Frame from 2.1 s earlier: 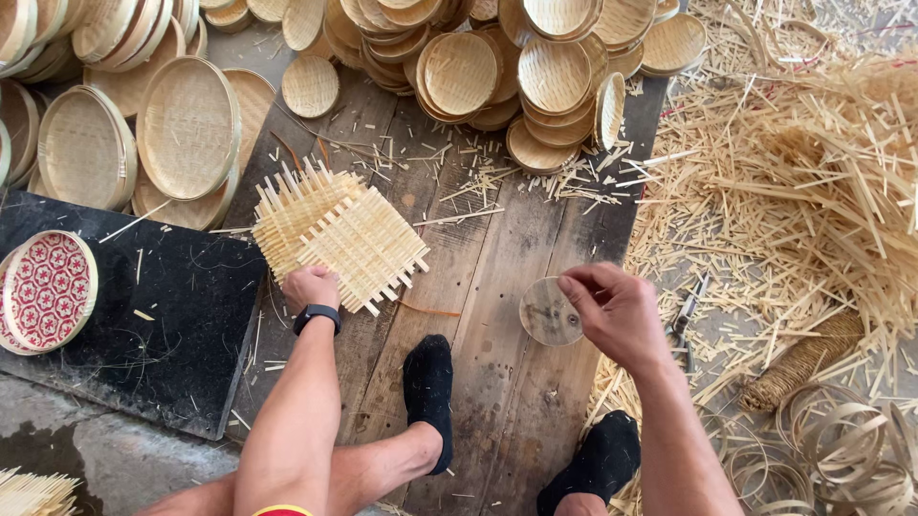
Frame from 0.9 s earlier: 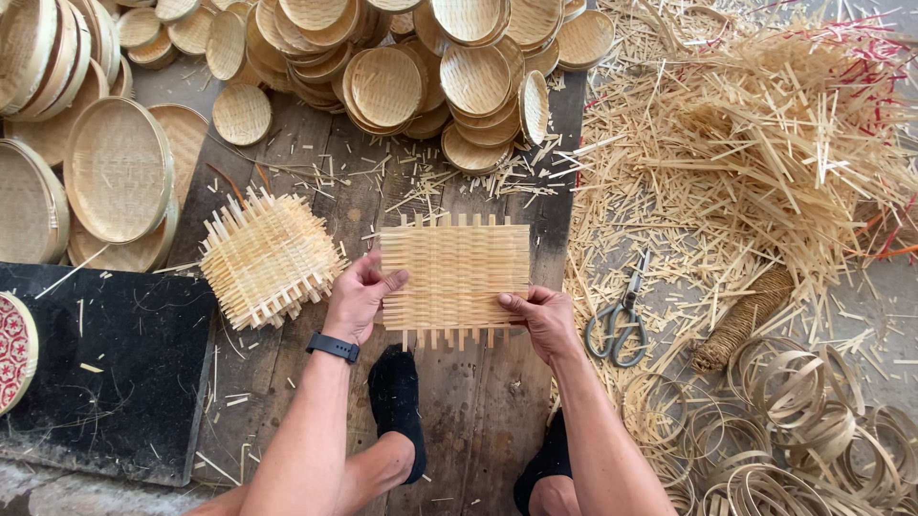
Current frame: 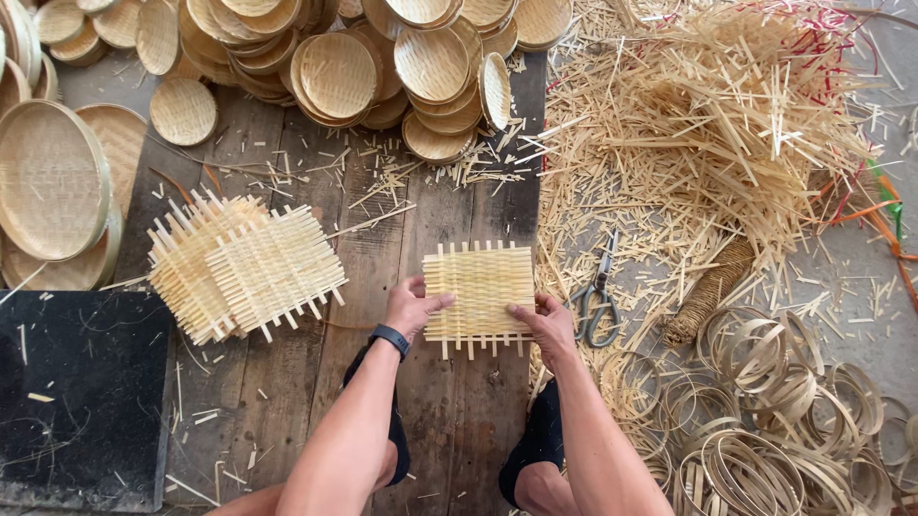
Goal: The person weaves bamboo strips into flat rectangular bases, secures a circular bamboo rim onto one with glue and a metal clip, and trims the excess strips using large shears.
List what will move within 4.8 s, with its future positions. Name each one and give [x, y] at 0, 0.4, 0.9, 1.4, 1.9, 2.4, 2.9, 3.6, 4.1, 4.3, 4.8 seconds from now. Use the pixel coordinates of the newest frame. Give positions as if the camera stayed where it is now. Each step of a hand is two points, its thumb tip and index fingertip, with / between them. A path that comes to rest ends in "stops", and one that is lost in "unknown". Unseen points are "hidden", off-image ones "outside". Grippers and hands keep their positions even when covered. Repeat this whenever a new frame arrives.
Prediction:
woven bamboo mat: [479, 295] [475, 300] [458, 304] [458, 309] stops
thin bamboo rim ring: hidden hidden hidden [649, 378] [667, 327] [540, 346] [505, 387] [483, 309] [482, 331] stops
left hand: [451, 296]/[430, 281] [445, 302]/[436, 292] [435, 312]/[427, 300] [432, 313]/[412, 300] [459, 266]/[449, 249] [515, 287]/[522, 286] [453, 267]/[468, 331] [423, 266]/[438, 283] [456, 279]/[443, 301] [451, 275]/[447, 297] [447, 278]/[440, 300]
right hand: [511, 307]/[524, 296] [508, 306]/[514, 303] [492, 310]/[498, 310] [585, 321]/[587, 326] [658, 319]/[653, 327] [542, 301]/[546, 287] [492, 328]/[480, 314] [545, 276]/[519, 291] [514, 287]/[532, 320] stops

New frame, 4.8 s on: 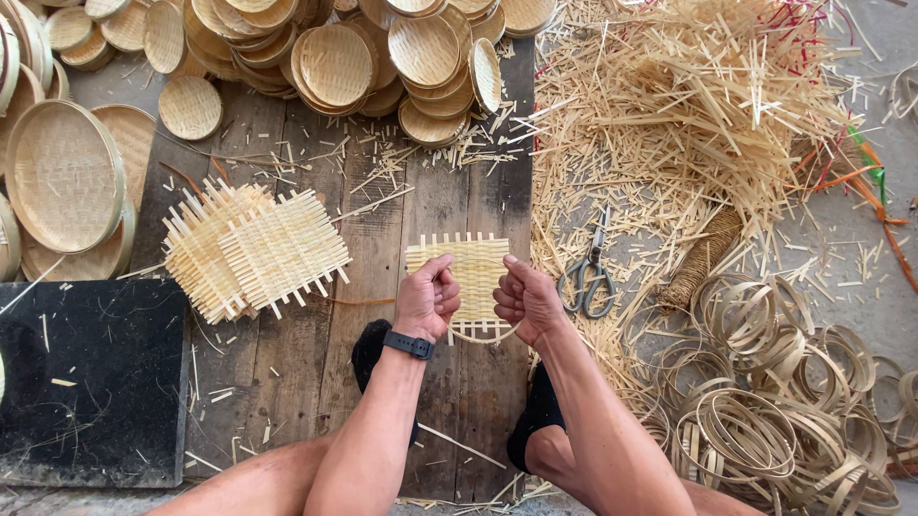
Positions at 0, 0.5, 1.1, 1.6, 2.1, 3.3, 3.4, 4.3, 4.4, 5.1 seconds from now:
round wooden mold with block handle: hidden hidden hidden hidden hidden hidden hidden [458, 298] [458, 301] [477, 280]
woven bamboo mat: [466, 285] [466, 285] [466, 285] [466, 285] [466, 285] [468, 267] [468, 264] [470, 288] [473, 281] [483, 246]
thin bamboo rim ring: [480, 298] [466, 282] [464, 290] [467, 291] [464, 287] [471, 290] [470, 289] [460, 301] [458, 302] [472, 278]
large metal shears: [591, 268] [591, 268] [591, 268] [591, 268] [591, 268] [591, 268] [591, 268] [574, 276] [571, 279] [561, 324]
left hand: [445, 254]/[440, 275] [433, 278]/[428, 274] [433, 288]/[423, 282] [434, 289]/[425, 284] [435, 275]/[427, 278] [471, 256]/[467, 262] [469, 251]/[468, 259] [440, 330]/[444, 325] [449, 321]/[447, 307] [479, 297]/[477, 260]
right hand: [509, 255]/[525, 286] [499, 280]/[505, 276] [498, 283]/[501, 276] [497, 285]/[502, 279] [495, 279]/[501, 272] [494, 269]/[499, 276] [488, 263]/[494, 272] [558, 313]/[580, 305] [551, 311]/[580, 303] [558, 340]/[583, 338]

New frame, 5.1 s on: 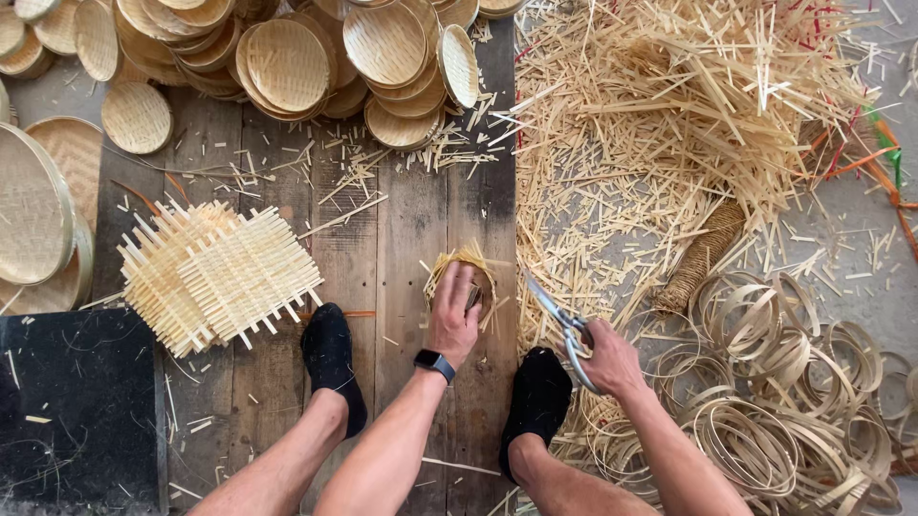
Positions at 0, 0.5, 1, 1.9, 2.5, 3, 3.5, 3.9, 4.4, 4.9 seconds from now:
round wooden mold with block handle: [470, 290] [473, 294] [473, 297] [469, 301] [477, 302] [473, 304] [471, 303] [475, 307] stops
woven bamboo mat: [462, 277] [467, 279] [468, 284] [467, 294] [477, 296] [473, 298] [469, 299] [472, 303] stops
thin bamboo rim ring: [465, 290] [469, 296] [470, 295] [467, 298] [476, 302] [473, 303] [470, 303] [472, 307] stops
large metal shears: [565, 327] [541, 306] [553, 300] [544, 296] [533, 296] [532, 295] [536, 297] [538, 289] [536, 299] [534, 297]
left hand: [474, 306]/[468, 270] [482, 312]/[465, 276] [476, 315]/[474, 278] [478, 314]/[467, 285] [485, 317]/[487, 290] [473, 318]/[476, 287] [480, 318]/[473, 284] [480, 322]/[476, 288] [480, 324]/[485, 290] [490, 325]/[490, 292]
right hand: [560, 346]/[589, 341] [571, 320]/[577, 308] [571, 304]/[586, 298] [563, 307]/[579, 292] [545, 307]/[565, 285] [555, 309]/[570, 293] [565, 307]/[576, 295] [544, 312]/[575, 286] [564, 312]/[574, 301] [551, 311]/[572, 301]

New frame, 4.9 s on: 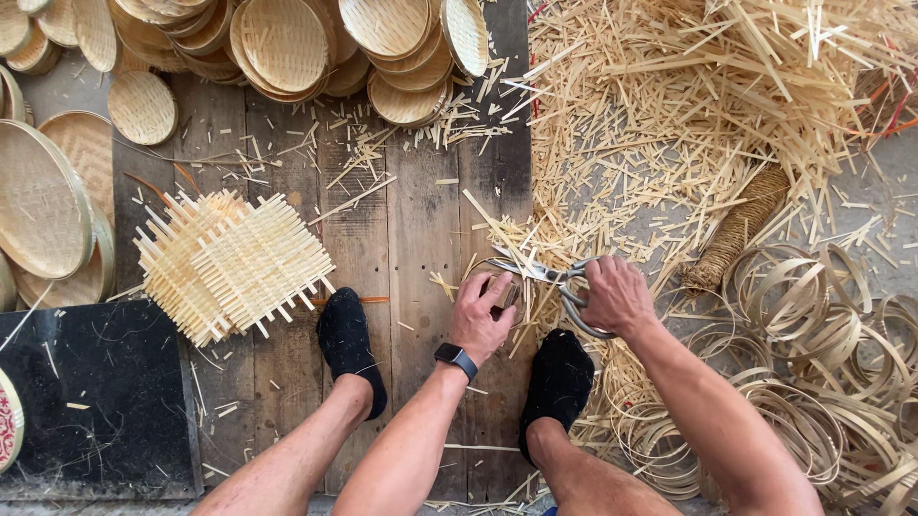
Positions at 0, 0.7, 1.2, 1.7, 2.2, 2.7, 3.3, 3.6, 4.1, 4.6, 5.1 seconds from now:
round wooden mold with block handle: [499, 294] [510, 305] [508, 291] [500, 286] [504, 299] [519, 300] [488, 298] [478, 291] [482, 285] hidden hidden
woven bamboo mat: [496, 291] [506, 305] [505, 296] [497, 290] [497, 289] [438, 306] hidden hidden hidden hidden hidden
woven bamboo mat: [265, 262] [265, 262] [265, 262] [265, 262] [265, 262] [265, 262] [265, 262] [265, 262] [260, 234] [474, 294] [470, 296]
thin bamboo rim ring: [496, 294] [506, 305] [505, 296] [497, 290] [497, 289] [438, 306] hidden hidden hidden hidden hidden
large metal shears: [556, 280] [615, 251] stops
left hand: [510, 310]/[509, 275] [488, 289]/[482, 278] [477, 273]/[478, 276] [480, 294]/[480, 301] [480, 274]/[486, 271] [428, 263]/[434, 262] [472, 270]/[473, 286] [448, 280]/[431, 262] [285, 266]/[281, 239] [470, 351]/[463, 309] [446, 296]/[437, 282]
right hand: [575, 293]/[598, 281] [536, 290]/[544, 280] [540, 279]/[536, 291] [520, 299]/[521, 309] [492, 311]/[512, 295] [534, 298]/[530, 295] [530, 281]/[504, 283] [498, 289]/[493, 289] [514, 277]/[513, 277] [514, 290]/[516, 282] [512, 289]/[523, 289]

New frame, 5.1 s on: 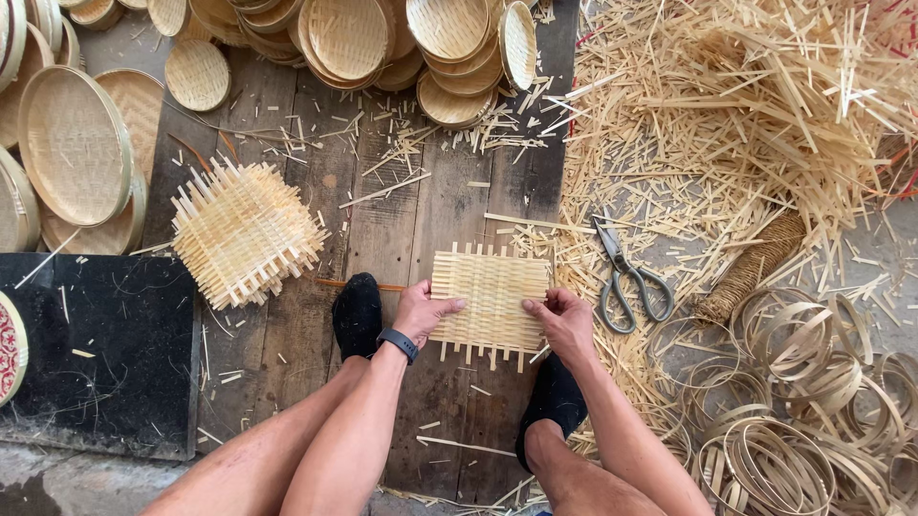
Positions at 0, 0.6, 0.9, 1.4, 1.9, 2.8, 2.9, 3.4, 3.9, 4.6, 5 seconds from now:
thin bamboo rim ring: hidden hidden [696, 345] [654, 309] [569, 398] [508, 279] [517, 275] [515, 288] [501, 283] [510, 291] [508, 289]
left hand: [460, 302]/[452, 287] [453, 296]/[425, 273] [426, 281]/[395, 263] [566, 332]/[575, 295] [512, 253]/[541, 332] [434, 244]/[454, 256] [449, 256]/[464, 270] [477, 257]/[467, 286] [462, 253]/[471, 264] [475, 282]/[468, 274] [477, 281]/[469, 274]
right hand: [525, 303]/[536, 305] [624, 303]/[635, 297] [695, 331]/[703, 337] [646, 333]/[635, 324] [542, 353]/[543, 338] [592, 259]/[551, 272] [588, 261]/[556, 281] [555, 256]/[564, 295] [540, 289]/[538, 284] [544, 286]/[550, 280] [546, 281]/[550, 276]

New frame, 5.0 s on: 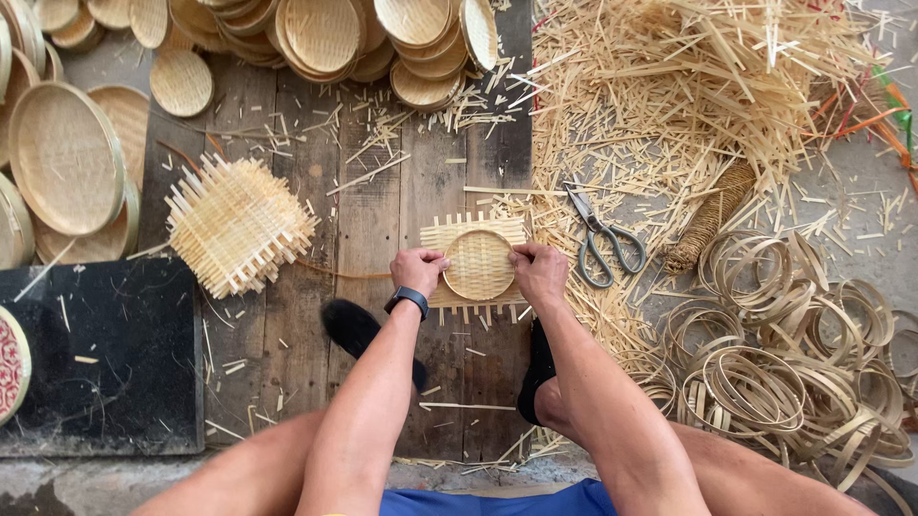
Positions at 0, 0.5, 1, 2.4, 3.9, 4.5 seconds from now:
woven bamboo mat: [475, 264] [475, 264] [475, 264] [490, 256] [508, 231] [517, 232]
thin bamboo rim ring: [478, 265] [482, 268] [481, 266] [486, 267] [492, 233] [489, 256]
left hand: [448, 261]/[440, 255] [449, 263]/[442, 256] [453, 256]/[446, 255] [485, 229]/[477, 231] [477, 268]/[479, 261] [494, 276]/[495, 268]
right hand: [513, 254]/[515, 249] [514, 257]/[518, 253] [513, 259]/[518, 253] [497, 274]/[496, 290] [643, 319]/[642, 320] [594, 198]/[595, 205]

